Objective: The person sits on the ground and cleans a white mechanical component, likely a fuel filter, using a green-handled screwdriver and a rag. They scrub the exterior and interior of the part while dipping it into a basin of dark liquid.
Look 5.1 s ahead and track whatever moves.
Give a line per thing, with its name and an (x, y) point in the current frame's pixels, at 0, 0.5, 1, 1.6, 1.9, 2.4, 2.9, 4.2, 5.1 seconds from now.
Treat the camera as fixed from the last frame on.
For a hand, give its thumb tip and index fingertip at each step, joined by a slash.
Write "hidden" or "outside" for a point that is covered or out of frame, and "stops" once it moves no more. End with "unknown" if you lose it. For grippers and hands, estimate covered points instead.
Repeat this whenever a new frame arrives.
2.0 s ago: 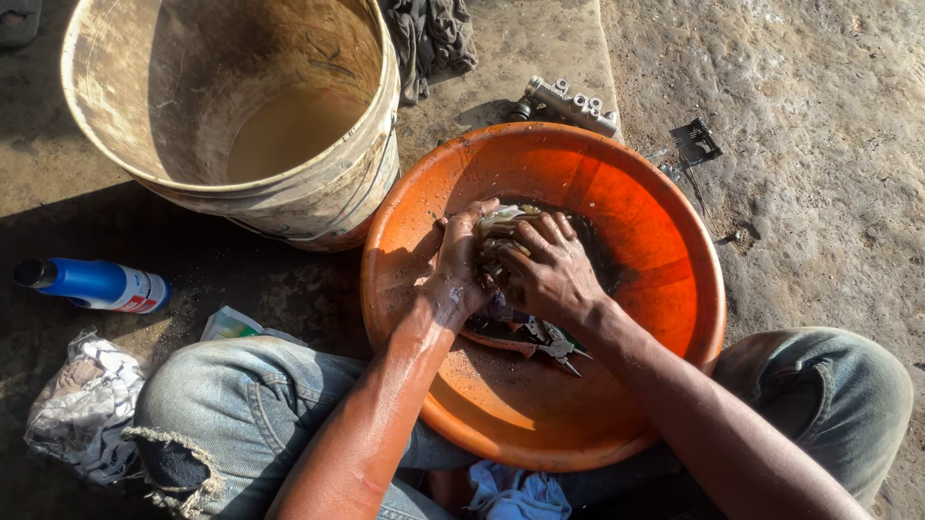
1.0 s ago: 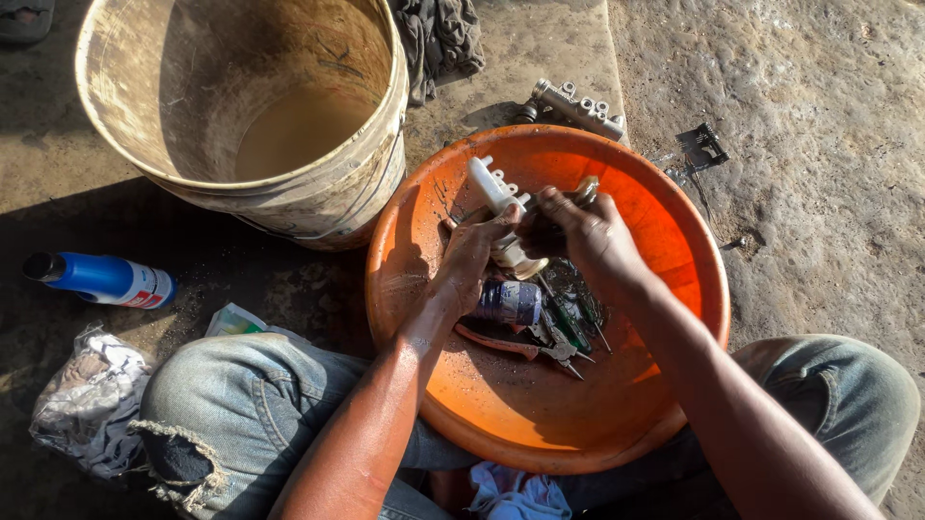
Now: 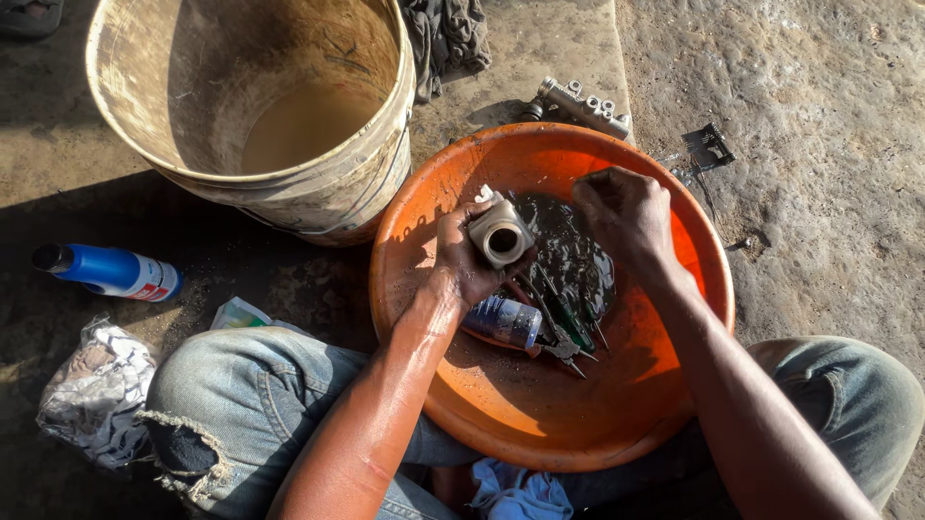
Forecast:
right hand: (576, 196)/(582, 192) (544, 194)/(541, 217) (514, 285)/(491, 227) (522, 273)/(484, 215) (517, 284)/(486, 222) (515, 285)/(493, 222) (511, 275)/(493, 214) (523, 276)/(491, 218) (539, 186)/(536, 199)

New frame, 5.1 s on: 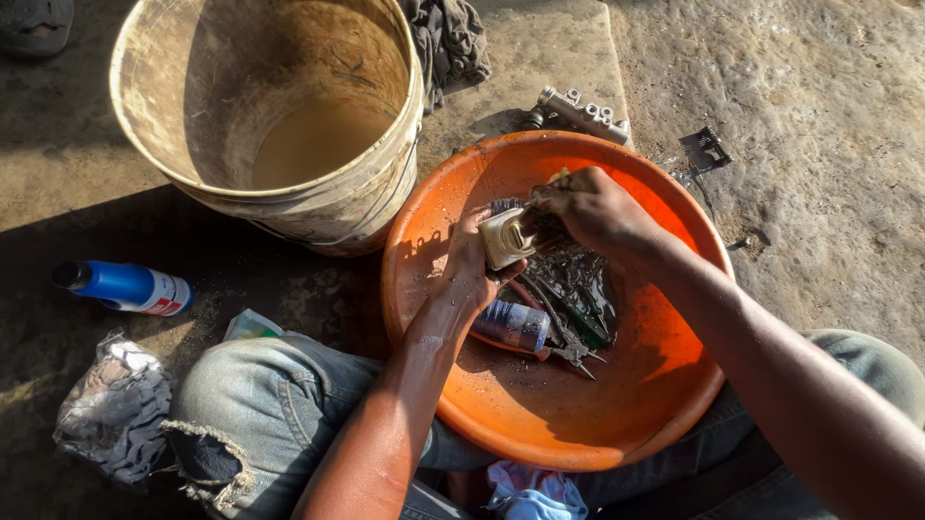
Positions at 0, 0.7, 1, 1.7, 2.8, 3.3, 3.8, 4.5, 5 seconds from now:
white plastic fluid reservoir: (506, 237) (522, 254) (525, 243) (522, 225) (510, 217) (508, 214) (509, 218) (517, 239) (517, 231)
left hand: (480, 209)/(507, 216) (511, 223)/(519, 248) (511, 216)/(517, 242) (513, 219)/(509, 220) (502, 224)/(486, 190) (497, 223)/(476, 183) (510, 216)/(504, 195) (504, 193)/(524, 215) (492, 228)/(513, 196)
right hand: (541, 193)/(538, 205) (537, 271)/(537, 228) (531, 255)/(533, 214) (529, 251)/(523, 255) (564, 208)/(520, 227) (581, 199)/(509, 211) (549, 225)/(513, 234) (511, 288)/(547, 287) (532, 292)/(520, 297)

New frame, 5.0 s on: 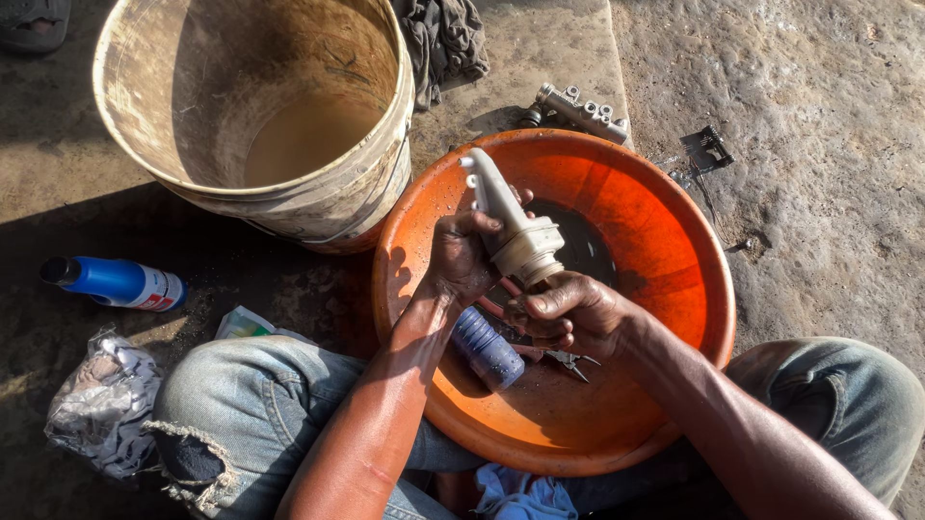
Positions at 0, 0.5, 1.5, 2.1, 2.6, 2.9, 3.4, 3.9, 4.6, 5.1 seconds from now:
white plastic fluid reservoir: (515, 231) (507, 229) (513, 225) (501, 222) (497, 231) (526, 203) (503, 216) (512, 242) (506, 247) (534, 264)
left hand: (489, 228)/(512, 194) (497, 232)/(512, 214) (516, 217)/(522, 214) (472, 188)/(517, 201) (469, 189)/(513, 212) (544, 221)/(538, 203) (473, 181)/(509, 199) (492, 218)/(522, 230) (494, 216)/(523, 232) (515, 227)/(540, 255)
right hand: (528, 295)/(516, 298) (499, 313)/(507, 300) (510, 295)/(541, 281) (530, 279)/(526, 251) (566, 234)/(557, 233) (587, 242)/(582, 237) (544, 234)/(546, 246) (530, 208)/(539, 210) (529, 214)/(530, 231) (542, 230)/(526, 222)

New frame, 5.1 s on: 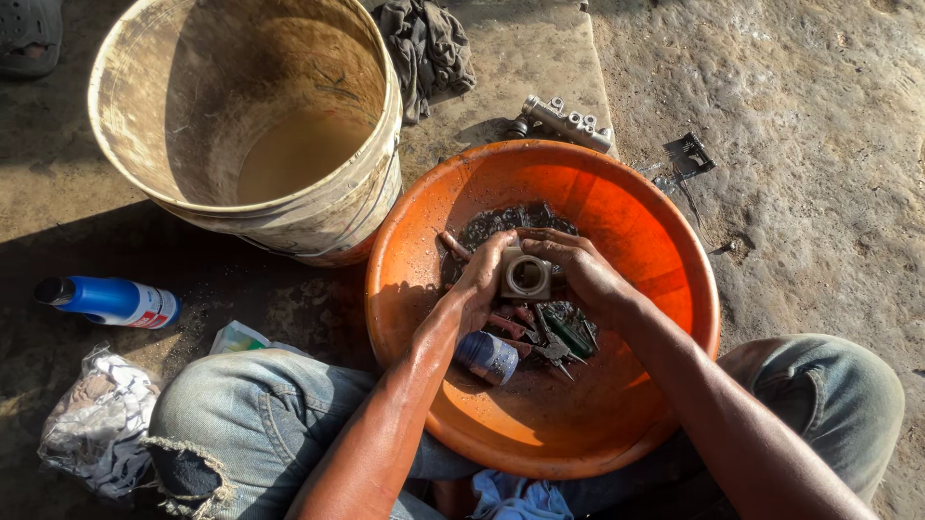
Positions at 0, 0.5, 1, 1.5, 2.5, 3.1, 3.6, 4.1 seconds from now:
white plastic fluid reservoir: (525, 272) (541, 244) (526, 258) (535, 241) (534, 261) (549, 227) (552, 210) (566, 163)
left hand: (505, 236)/(530, 263) (457, 199)/(472, 220) (491, 206)/(487, 213) (481, 206)/(481, 204) (477, 209)/(485, 211) (488, 215)/(485, 208) (489, 211)/(494, 206) (471, 213)/(495, 234)
right hand: (530, 238)/(515, 231) (544, 230)/(546, 201) (521, 245)/(516, 211) (543, 220)/(532, 205) (527, 258)/(522, 219) (549, 213)/(552, 182) (527, 250)/(543, 181) (526, 218)/(544, 152)

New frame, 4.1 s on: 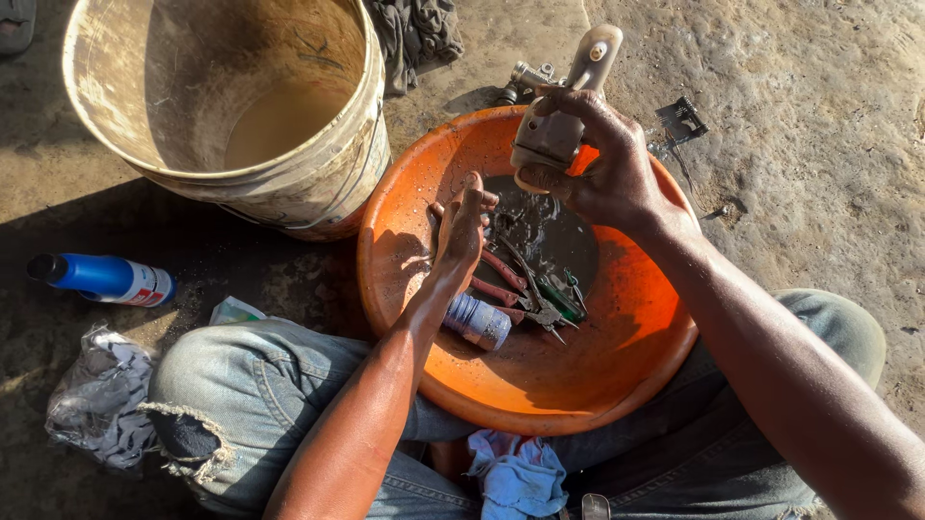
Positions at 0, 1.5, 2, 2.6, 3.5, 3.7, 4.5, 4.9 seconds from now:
white plastic fluid reservoir: (561, 118) (557, 177) (590, 130) (584, 144) (519, 217) (496, 218) (485, 225) (505, 224)
left hand: (467, 182)/(493, 205) (474, 174)/(484, 197) (472, 175)/(475, 196) (480, 185)/(474, 194) (500, 187)/(522, 197) (479, 188)/(506, 194) (476, 218)/(503, 219) (492, 202)/(514, 208)
right hand: (521, 179)/(538, 108) (534, 212)/(536, 167) (556, 164)/(589, 125) (565, 175)/(567, 155) (539, 178)/(526, 197) (561, 169)/(542, 196) (521, 218)/(503, 203) (530, 262)/(535, 265)

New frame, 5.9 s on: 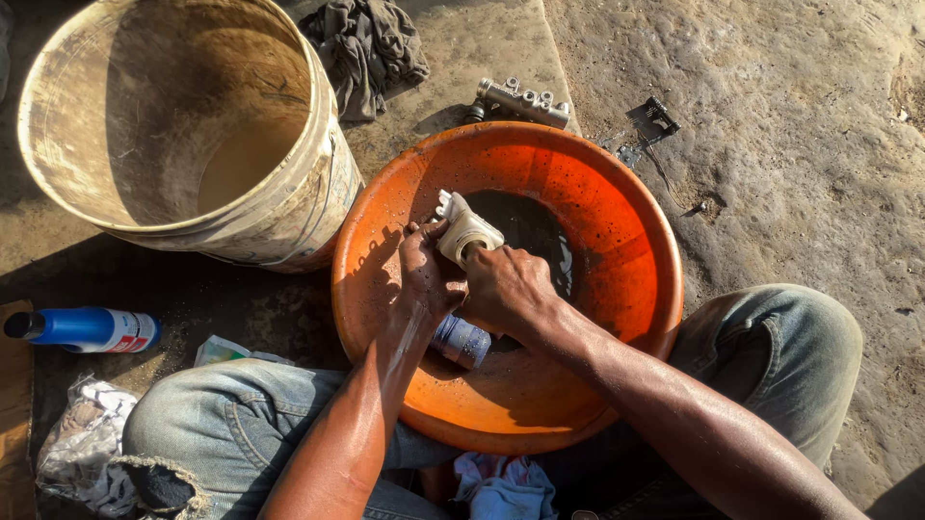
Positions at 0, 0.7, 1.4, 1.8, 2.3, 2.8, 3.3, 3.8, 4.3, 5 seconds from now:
white plastic fluid reservoir: (465, 231) (445, 233) (449, 234) (449, 235) (470, 224) (458, 217) (465, 221) (469, 218) (455, 212) (448, 212)
left hand: (441, 222)/(468, 220) (419, 208)/(434, 207) (435, 215)/(452, 211) (439, 215)/(458, 214) (463, 203)/(472, 207) (440, 230)/(463, 205) (459, 241)/(460, 198) (461, 245)/(453, 203) (443, 208)/(458, 208) (434, 205)/(453, 208)
right hand: (472, 297)/(480, 275) (484, 295)/(487, 288) (442, 320)/(444, 276) (449, 299)/(453, 294) (470, 285)/(500, 287) (473, 290)/(469, 279) (519, 293)/(462, 273) (464, 291)/(482, 265) (461, 285)/(483, 264) (463, 287)/(473, 258)

